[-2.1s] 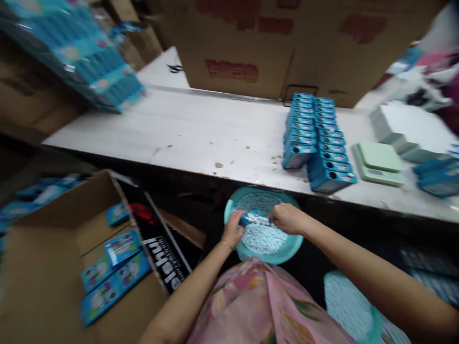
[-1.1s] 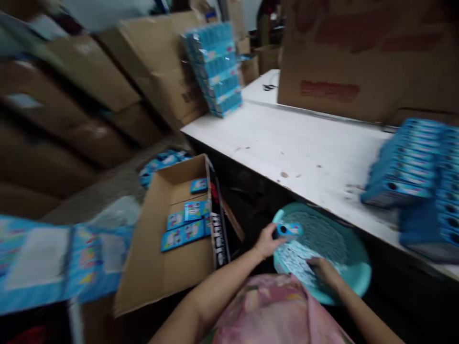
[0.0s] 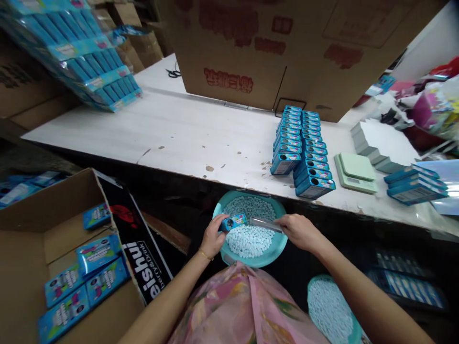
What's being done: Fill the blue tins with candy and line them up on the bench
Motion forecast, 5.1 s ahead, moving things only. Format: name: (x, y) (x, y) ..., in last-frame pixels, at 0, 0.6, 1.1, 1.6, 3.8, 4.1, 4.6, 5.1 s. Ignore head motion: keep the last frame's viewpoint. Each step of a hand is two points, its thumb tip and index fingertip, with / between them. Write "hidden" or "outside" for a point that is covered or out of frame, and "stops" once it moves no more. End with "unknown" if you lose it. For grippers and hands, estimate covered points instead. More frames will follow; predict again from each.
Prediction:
blue candy tin: (234, 223) (284, 171) stops
blue candy tin: (108, 280) (108, 280) (111, 279) (118, 268) (235, 216) (243, 222) (239, 221) (226, 217)
narrow metal scoop: (265, 225) (249, 231) (248, 236) (247, 233) (256, 224) (254, 223) (264, 219) (243, 233)
left hand: (226, 230)/(230, 218) (249, 180)/(242, 162) (116, 287)/(115, 264) (81, 267)/(101, 239) (235, 223)/(236, 211) (238, 228)/(243, 216) (239, 224)/(240, 214) (230, 221)/(226, 211)
right hand: (281, 227)/(272, 229) (261, 237)/(254, 232) (258, 240)/(252, 238) (258, 238)/(252, 235) (273, 229)/(265, 234) (263, 223)/(260, 223) (279, 223)/(271, 224) (254, 240)/(249, 241)

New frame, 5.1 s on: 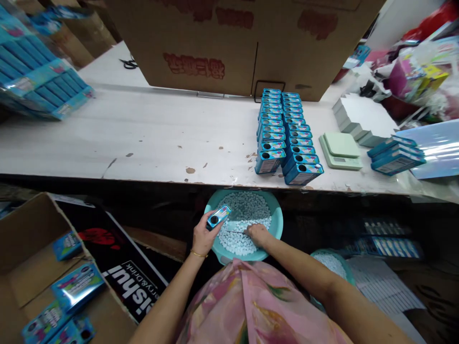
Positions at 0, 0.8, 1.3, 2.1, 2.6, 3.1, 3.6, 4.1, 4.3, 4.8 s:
blue candy tin: (218, 217) (230, 220) (224, 216) (222, 217) (231, 219) (219, 218) (224, 218) (230, 220) (226, 219) (216, 221)
narrow metal scoop: (239, 229) (245, 221) (252, 212) (247, 224) (242, 220) (239, 229) (248, 223) (240, 223) (251, 217) (241, 233)
left hand: (221, 223)/(216, 213) (229, 226)/(230, 213) (225, 222)/(222, 212) (225, 223)/(221, 212) (230, 226)/(229, 214) (222, 224)/(217, 214) (226, 223)/(223, 212) (229, 227)/(229, 214) (227, 226)/(225, 214) (219, 227)/(214, 216)
right hand: (251, 235)/(246, 236) (258, 219)/(253, 224) (267, 215)/(260, 215) (262, 226)/(253, 229) (259, 220)/(256, 220) (253, 233)/(248, 234) (264, 227)/(252, 229) (251, 223)/(252, 225) (264, 218)/(259, 222) (255, 237)/(250, 238)

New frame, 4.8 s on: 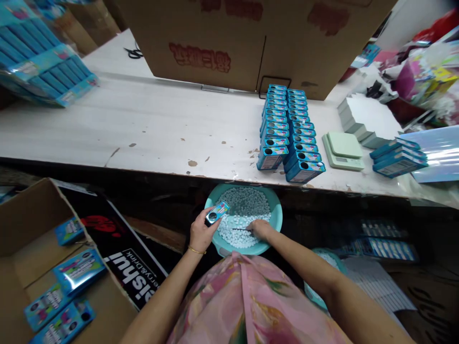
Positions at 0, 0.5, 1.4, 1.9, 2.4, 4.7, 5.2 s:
blue candy tin: (217, 213) (229, 214) (217, 213) (238, 206) (249, 205) (275, 163) (275, 163)
blue candy tin: (79, 269) (79, 269) (79, 269) (79, 269) (79, 269) (14, 282) (193, 237)
narrow metal scoop: (240, 226) (243, 221) (253, 220) (250, 223) (251, 229) (243, 226) (252, 208)
left hand: (219, 219)/(215, 208) (227, 221)/(227, 208) (218, 221)/(217, 206) (240, 215)/(237, 200) (249, 214)/(246, 196) (39, 272)/(15, 275) (188, 247)/(189, 232)
right hand: (254, 231)/(248, 232) (259, 222)/(259, 231) (267, 223)/(259, 223) (263, 226)/(256, 228) (258, 230)/(257, 228) (254, 229)/(252, 233) (264, 216)/(261, 217)

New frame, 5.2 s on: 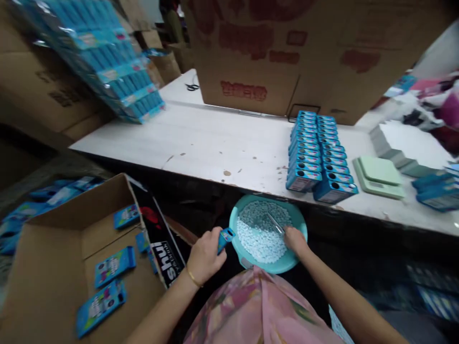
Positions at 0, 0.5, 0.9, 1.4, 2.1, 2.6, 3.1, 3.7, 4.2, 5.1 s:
blue candy tin: (224, 239) (232, 259) (233, 232) (258, 229) (248, 225) (243, 222) (249, 221) (259, 230) (256, 227) (246, 221)
narrow metal scoop: (276, 224) (261, 235) (267, 237) (277, 224) (276, 223) (264, 243) (269, 235) (275, 224) (287, 225) (276, 233)
left hand: (221, 247)/(222, 233) (238, 270)/(235, 237) (243, 240)/(232, 215) (259, 235)/(258, 212) (254, 233)/(246, 210) (252, 230)/(239, 208) (256, 229)/(245, 207) (262, 236)/(259, 213) (259, 236)/(255, 213) (255, 229)/(242, 208)
right hand: (289, 233)/(284, 234) (276, 243)/(273, 245) (280, 244)/(283, 249) (292, 227)/(294, 235) (290, 227)/(286, 229) (276, 247)/(271, 250) unknown

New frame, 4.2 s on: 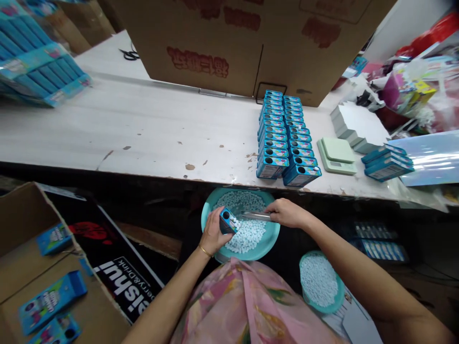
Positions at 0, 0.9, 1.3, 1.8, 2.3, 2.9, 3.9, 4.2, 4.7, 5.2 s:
blue candy tin: (228, 222) (216, 217) (230, 222) (225, 221) (217, 222) (223, 220) (234, 224) (233, 224) (225, 223) (226, 160)
narrow metal scoop: (257, 216) (248, 224) (243, 216) (255, 209) (252, 210) (248, 211) (258, 207) (261, 213) (248, 221) (245, 226)
left hand: (231, 231)/(224, 208) (226, 224)/(210, 205) (233, 231)/(227, 208) (230, 231)/(221, 208) (227, 230)/(212, 208) (229, 229)/(218, 206) (239, 237)/(232, 211) (240, 234)/(230, 211) (224, 233)/(222, 210) (240, 166)/(218, 147)
right hand: (269, 216)/(263, 219) (266, 227)/(257, 229) (259, 215)/(255, 221) (268, 212)/(260, 212) unknown

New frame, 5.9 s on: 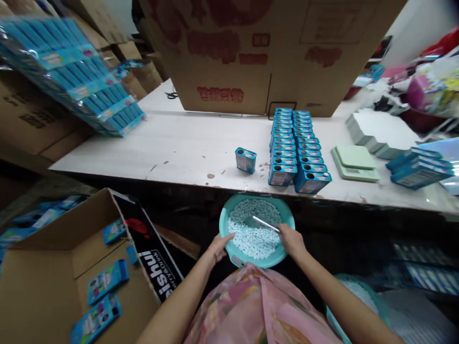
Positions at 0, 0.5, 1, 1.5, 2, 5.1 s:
narrow metal scoop: (266, 225) (282, 218) (269, 213) (286, 213) (333, 182) (309, 171)
teal basin of candy: (257, 230) (247, 244) (230, 258) (179, 206) (202, 145) hidden
left hand: (239, 234)/(236, 231) (221, 271)/(220, 258) (209, 293)/(208, 277) (176, 256)/(172, 237) unknown
right hand: (283, 231)/(279, 230) (286, 244)/(288, 236) (278, 245)/(278, 236) (315, 253)/(308, 242) (348, 199)/(350, 189) unknown

